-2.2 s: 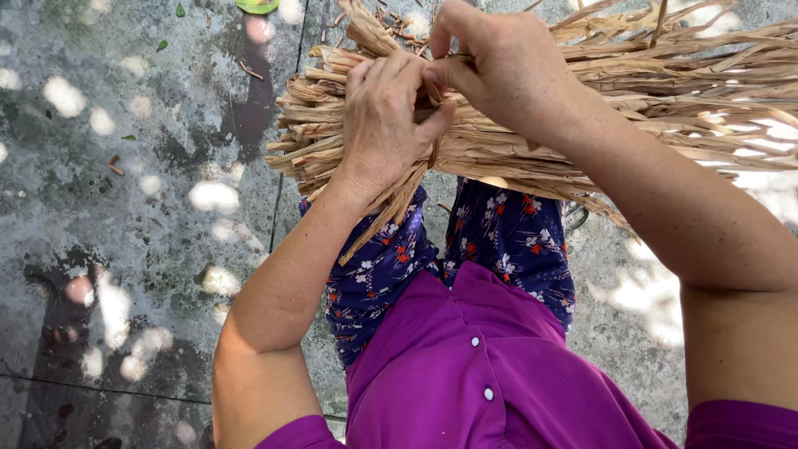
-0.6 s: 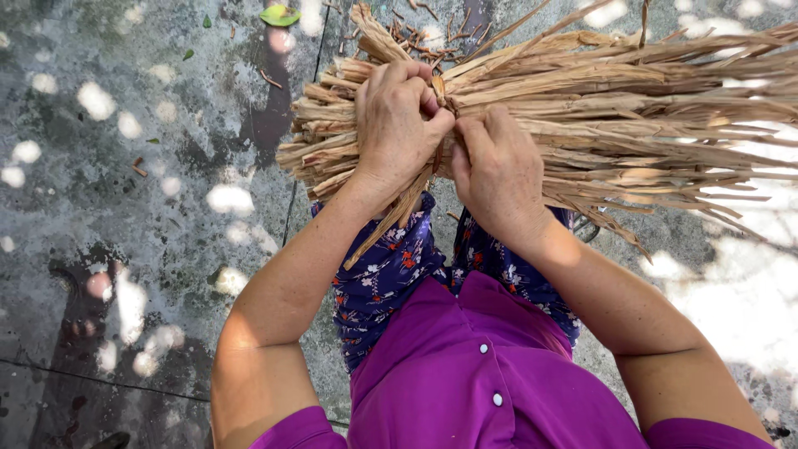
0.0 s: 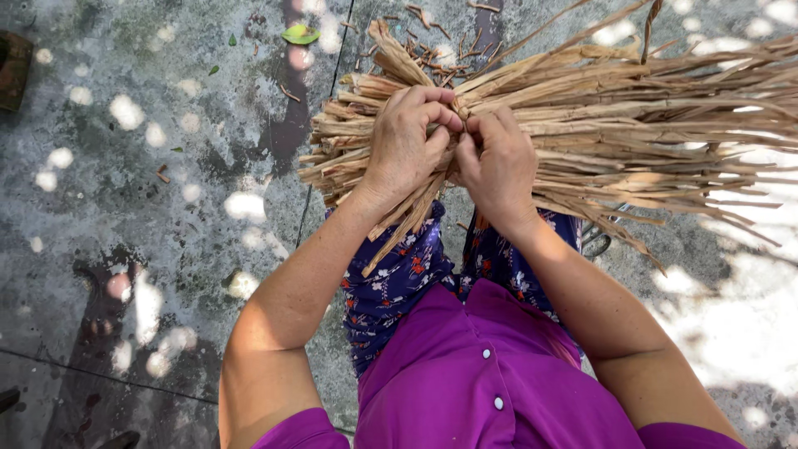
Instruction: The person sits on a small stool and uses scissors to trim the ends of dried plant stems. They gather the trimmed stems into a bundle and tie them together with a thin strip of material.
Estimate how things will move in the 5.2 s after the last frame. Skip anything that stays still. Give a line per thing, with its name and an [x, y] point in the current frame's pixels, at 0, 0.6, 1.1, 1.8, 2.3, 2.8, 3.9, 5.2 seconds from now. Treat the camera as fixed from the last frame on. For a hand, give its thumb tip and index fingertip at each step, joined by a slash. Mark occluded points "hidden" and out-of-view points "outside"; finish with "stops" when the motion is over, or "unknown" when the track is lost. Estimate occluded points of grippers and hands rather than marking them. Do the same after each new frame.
bundle of dried plant stems: [549, 135] [551, 133] [563, 145] [560, 153] [553, 153] [557, 151] [487, 24] [346, 60]
dark metal scissors: [596, 237] [596, 237] [596, 237] [596, 237] [596, 237] [596, 237] [618, 237] hidden
left hand: [447, 133]/[450, 131] [457, 159]/[449, 132] [456, 163]/[460, 134] [459, 156]/[444, 144] [445, 147]/[438, 139] [442, 147]/[445, 115] [452, 79]/outside [306, 99]/[336, 90]
right hand: [463, 137]/[468, 130] [475, 166]/[481, 137] [473, 160]/[474, 152] outside outside/[614, 447] outside [582, 242]/[599, 240] [744, 62]/[723, 63]

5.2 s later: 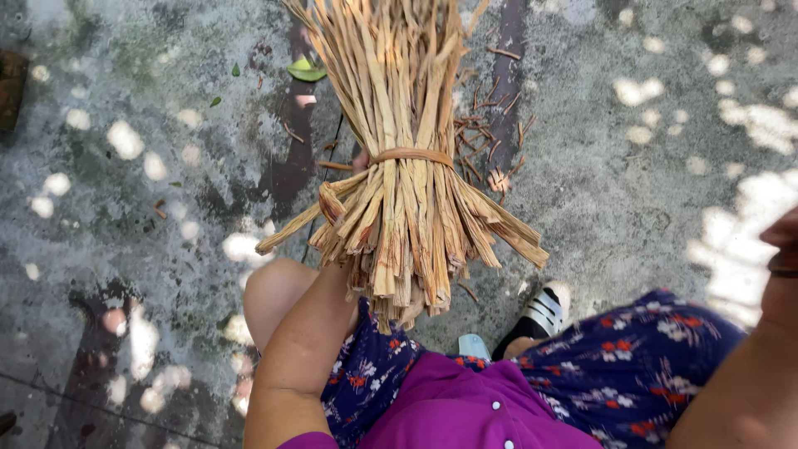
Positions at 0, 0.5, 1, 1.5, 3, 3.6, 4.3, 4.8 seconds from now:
bundle of dried plant stems: [401, 125] [427, 183] [437, 208] [523, 169] outside [333, 380] [277, 188] outside
dark metal scissors: hidden [508, 197] [501, 267] [540, 246] [177, 369] [299, 208] outside [490, 99]
left hand: [360, 159]/[387, 149] [396, 196]/[423, 205] [423, 217]/[448, 236] [522, 155]/[530, 190] outside [365, 414]/outside [335, 280]/[171, 255] [431, 51]/outside
right hand: outside/[784, 189] [509, 231]/[503, 239] [482, 272]/[474, 275] [514, 249]/[498, 245] [297, 448]/[285, 428] [451, 298]/[418, 303] [528, 95]/[511, 93] [528, 163]/[522, 150]

